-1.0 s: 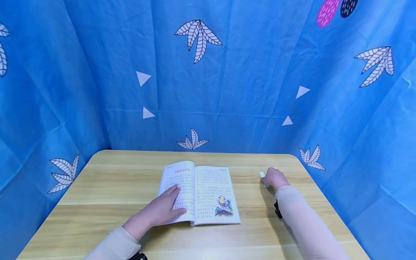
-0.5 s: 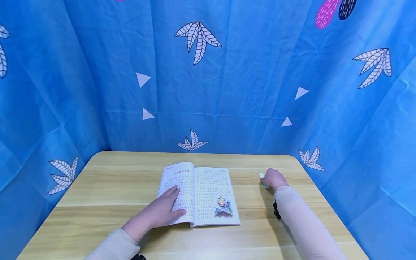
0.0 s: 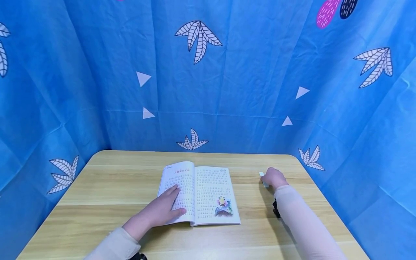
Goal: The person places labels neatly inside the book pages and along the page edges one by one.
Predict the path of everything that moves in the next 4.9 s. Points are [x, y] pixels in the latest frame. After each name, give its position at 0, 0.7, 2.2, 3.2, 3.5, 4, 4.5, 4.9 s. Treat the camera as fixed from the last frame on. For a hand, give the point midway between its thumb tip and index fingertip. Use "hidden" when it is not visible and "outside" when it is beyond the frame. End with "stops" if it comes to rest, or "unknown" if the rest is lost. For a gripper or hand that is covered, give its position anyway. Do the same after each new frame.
pale green sticky label: hidden hidden [263, 178] [264, 176] [265, 177] [263, 175] [264, 171] [265, 168]

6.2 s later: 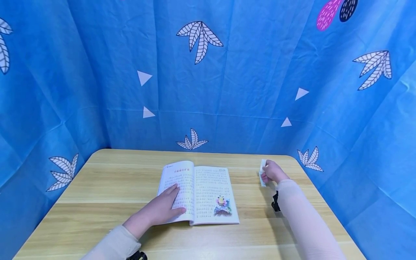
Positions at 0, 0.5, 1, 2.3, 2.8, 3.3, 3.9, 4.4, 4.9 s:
pale green sticky label: [263, 165] [262, 166] [262, 167] [261, 165] [258, 167] [259, 166] [258, 165] [254, 166] [246, 169]
right hand: [261, 169] [261, 170] [260, 170] [258, 168] [253, 167] [257, 166] [256, 165] [253, 166] [246, 169]

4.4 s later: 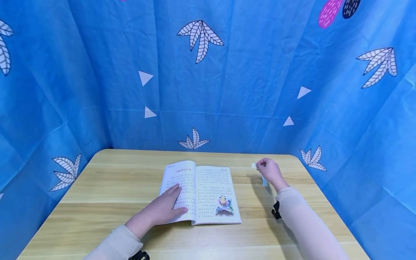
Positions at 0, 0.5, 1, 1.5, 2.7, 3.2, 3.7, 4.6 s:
pale green sticky label: [255, 166] [248, 168] [243, 170] [238, 173] [231, 180] [230, 183] stops
right hand: [255, 166] [248, 169] [242, 170] [237, 174] [230, 180] [228, 183] stops

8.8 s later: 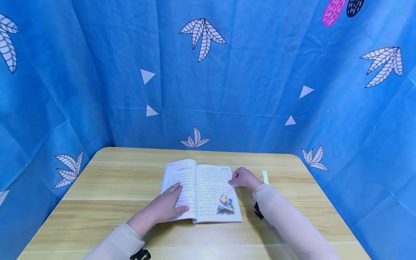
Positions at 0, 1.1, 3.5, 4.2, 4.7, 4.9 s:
right hand: [230, 184] [231, 186] [242, 179] [250, 177] [256, 175] [258, 175]

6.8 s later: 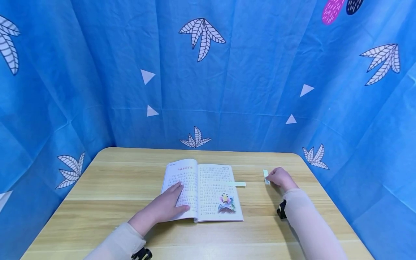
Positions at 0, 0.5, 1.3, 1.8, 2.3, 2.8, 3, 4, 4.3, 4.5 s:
right hand: [267, 181] [266, 180] [267, 180] [266, 182] [265, 182] [264, 182] [263, 182] [261, 179] [261, 177] [260, 176]

